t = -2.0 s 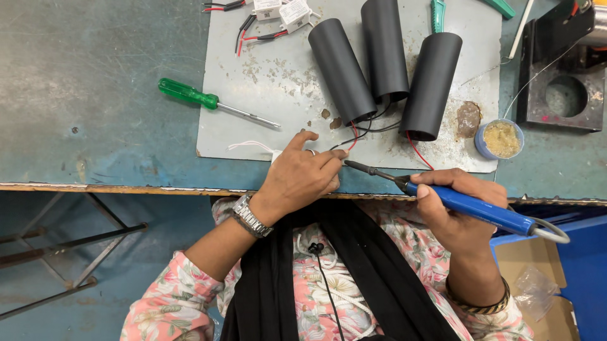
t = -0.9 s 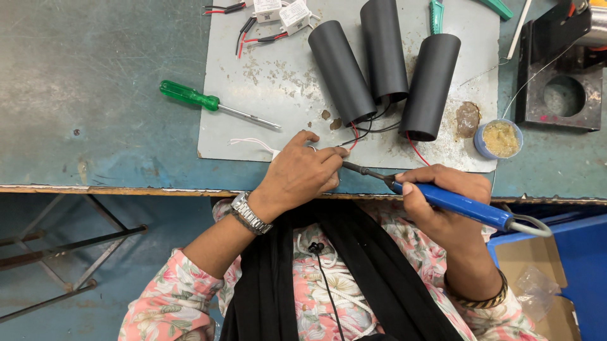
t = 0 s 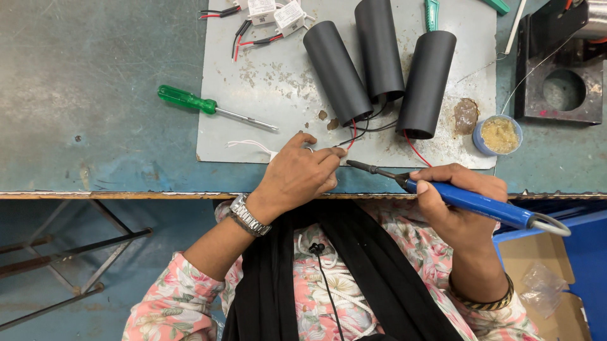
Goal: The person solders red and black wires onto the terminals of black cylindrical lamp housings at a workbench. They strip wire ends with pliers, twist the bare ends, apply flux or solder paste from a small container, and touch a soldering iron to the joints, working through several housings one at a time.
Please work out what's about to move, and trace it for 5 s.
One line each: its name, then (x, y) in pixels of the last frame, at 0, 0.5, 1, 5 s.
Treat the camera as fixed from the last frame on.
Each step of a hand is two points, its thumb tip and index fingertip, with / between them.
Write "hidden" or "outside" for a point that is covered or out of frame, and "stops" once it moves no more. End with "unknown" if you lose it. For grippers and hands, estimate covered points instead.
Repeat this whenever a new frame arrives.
blue soldering iron: (457, 197) (517, 196) (547, 187) (574, 251)
white LED driver with wires: (273, 155) (321, 158) (326, 149) hidden
left hand: (331, 173)/(329, 162) (375, 171)/(373, 162) (379, 164)/(379, 154) unknown
right hand: (419, 179)/(419, 171) (475, 179)/(473, 171) (514, 169)/(508, 160) (585, 268)/(576, 249)

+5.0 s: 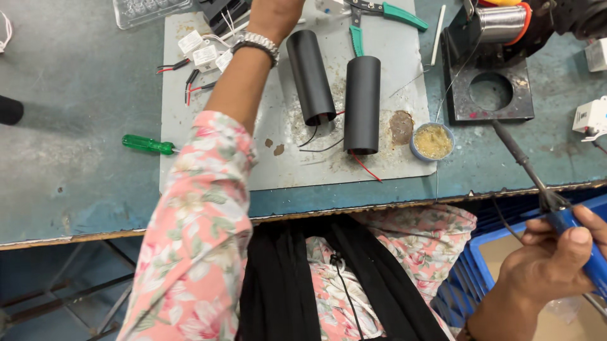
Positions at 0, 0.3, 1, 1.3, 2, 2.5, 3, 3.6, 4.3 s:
blue soldering iron: (567, 224) (537, 200) (384, 101) (407, 52) (401, 76) (382, 91) (447, 102) (436, 126) (441, 135)
black cylindrical lamp housing: (362, 105) (362, 105) (362, 105) (362, 105) (362, 105) (362, 105) (362, 105) (390, 112) (394, 114)
white LED driver with wires: hidden (301, 31) (300, 219) (288, 185) (262, 221) hidden hidden hidden hidden
right hand: (579, 238)/(571, 221) (547, 219)/(551, 195) (335, 163)/(375, 91) (323, 126)/(391, 39) (328, 131)/(379, 65) (328, 135)/(365, 94) (391, 132)/(428, 93) (389, 147)/(423, 115) (395, 150)/(431, 123)

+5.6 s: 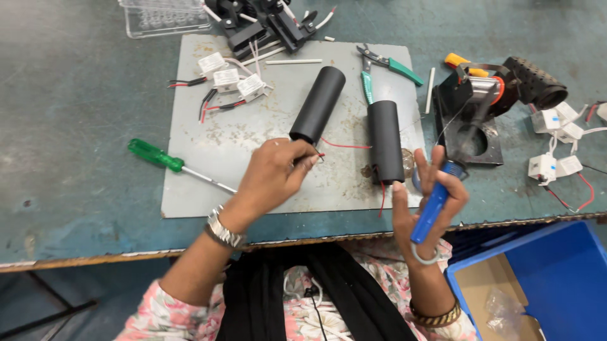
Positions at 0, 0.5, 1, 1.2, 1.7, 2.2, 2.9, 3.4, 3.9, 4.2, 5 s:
blue soldering iron: (444, 186) outside (566, 126) hidden hidden hidden hidden hidden hidden hidden hidden
green-handled wire stripper pliers: (377, 66) (377, 66) (377, 66) (377, 66) (372, 67) (416, 18) (338, 223) (340, 225) (345, 230) (354, 224) (338, 232)
white LED driver with wires: hidden (222, 210) (217, 222) (231, 225) (265, 232) hidden hidden hidden hidden hidden hidden
left hand: (314, 160)/(311, 157) (223, 177)/(222, 173) (217, 199)/(218, 191) (251, 199)/(250, 192) (272, 206)/(275, 201) (277, 211)/(280, 203) (304, 213)/(305, 205) (301, 208)/(301, 204) (302, 212)/(304, 203) (304, 214)/(306, 206) (305, 220)/(309, 212)
right hand: (394, 186)/(433, 176) outside (561, 104)/(540, 100) (437, 84)/(436, 62) (354, 92)/(384, 40) (404, 23)/(422, 2) (363, 241)/(325, 199) (364, 248)/(328, 201) (370, 256)/(331, 216) (371, 256)/(340, 207) (353, 271)/(323, 218)

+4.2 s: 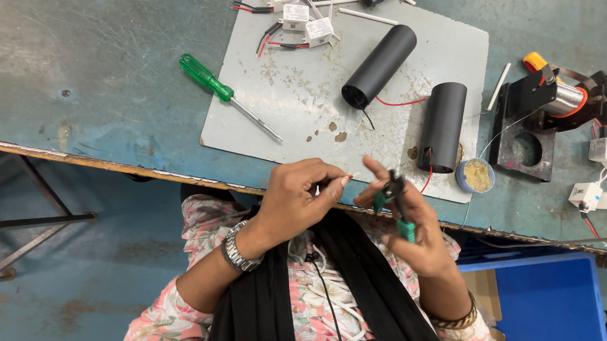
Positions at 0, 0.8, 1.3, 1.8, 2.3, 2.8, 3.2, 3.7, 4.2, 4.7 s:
green-handled wire stripper pliers: (396, 204) (370, 208) (366, 209) (365, 208) (368, 208) (367, 207) (367, 206) (365, 206) (359, 206) (353, 208)
right hand: (393, 240)/(376, 185) (370, 250)/(349, 192) (369, 248)/(347, 195) (368, 248)/(345, 197) (370, 247)/(348, 196) (370, 248)/(347, 197) (369, 246)/(348, 195) (364, 246)/(343, 194) (358, 247)/(338, 194) (355, 246)/(338, 195)

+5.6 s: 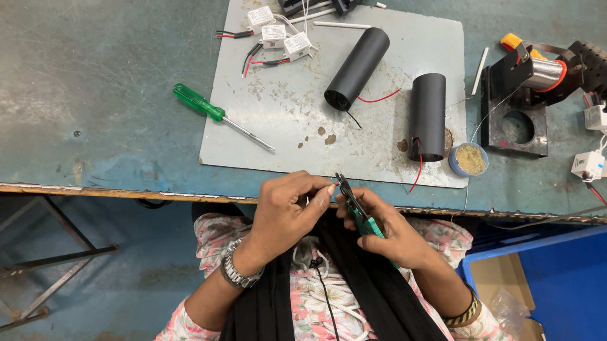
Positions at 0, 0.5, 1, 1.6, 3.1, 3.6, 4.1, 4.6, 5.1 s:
green-handled wire stripper pliers: (357, 207) (343, 108) (248, 70) (242, 71) stops
small blue flux container: (469, 160) (469, 160) (469, 160) (469, 160) (358, 202) (357, 203) (355, 201) (481, 178) (496, 169)
white LED driver with wires: hidden hidden (188, 170) (253, 170) (301, 178) (299, 178) (298, 177) (294, 173) (257, 154)
left hand: (330, 191)/(331, 184) (270, 171)/(269, 165) (174, 169)/(166, 164) (296, 175)/(294, 168) (321, 217)/(319, 208) (327, 218)/(323, 207) (325, 213)/(323, 204) (308, 198)/(308, 190) (286, 171)/(283, 163)
right hand: (364, 245)/(341, 203) (338, 144)/(314, 85) (212, 91)/(219, 19) (407, 196)/(415, 192) (351, 227)/(399, 187) (353, 227)/(396, 187) (351, 227)/(391, 182) (449, 200)/(543, 180) (489, 180)/(535, 177)

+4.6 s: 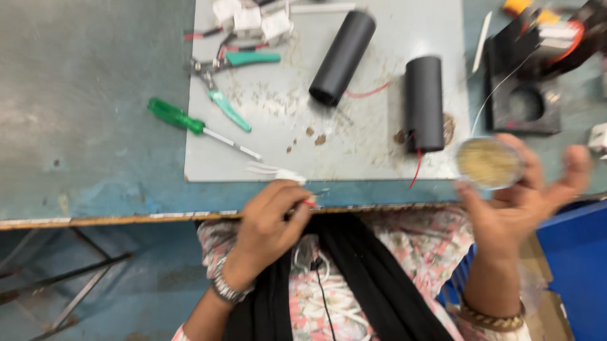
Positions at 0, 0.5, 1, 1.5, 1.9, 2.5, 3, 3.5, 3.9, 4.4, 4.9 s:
black cylindrical lamp housing: (342, 58) (342, 58) (342, 58) (338, 74) (342, 84) stops
small blue flux container: (488, 163) (503, 152) stops
white LED driver with wires: (289, 177) (250, 159) (263, 151) (273, 152) (274, 157) (279, 145) (282, 144) (279, 138) stops
left hand: (307, 201)/(306, 193) (283, 173)/(278, 166) (299, 180)/(298, 171) (305, 186)/(302, 179) (308, 188)/(302, 185) (311, 185)/(306, 175) (307, 189)/(309, 172) (303, 183)/(310, 167) stops
right hand: (455, 185)/(556, 159) (498, 161)/(548, 155) (355, 117)/(339, 112) (330, 147)/(325, 141) (340, 158)/(331, 155) (342, 158)/(329, 156) (332, 154)/(323, 146) (333, 150)/(322, 140) (410, 210)/(414, 194) (443, 206)/(456, 185) (455, 202)/(471, 184)

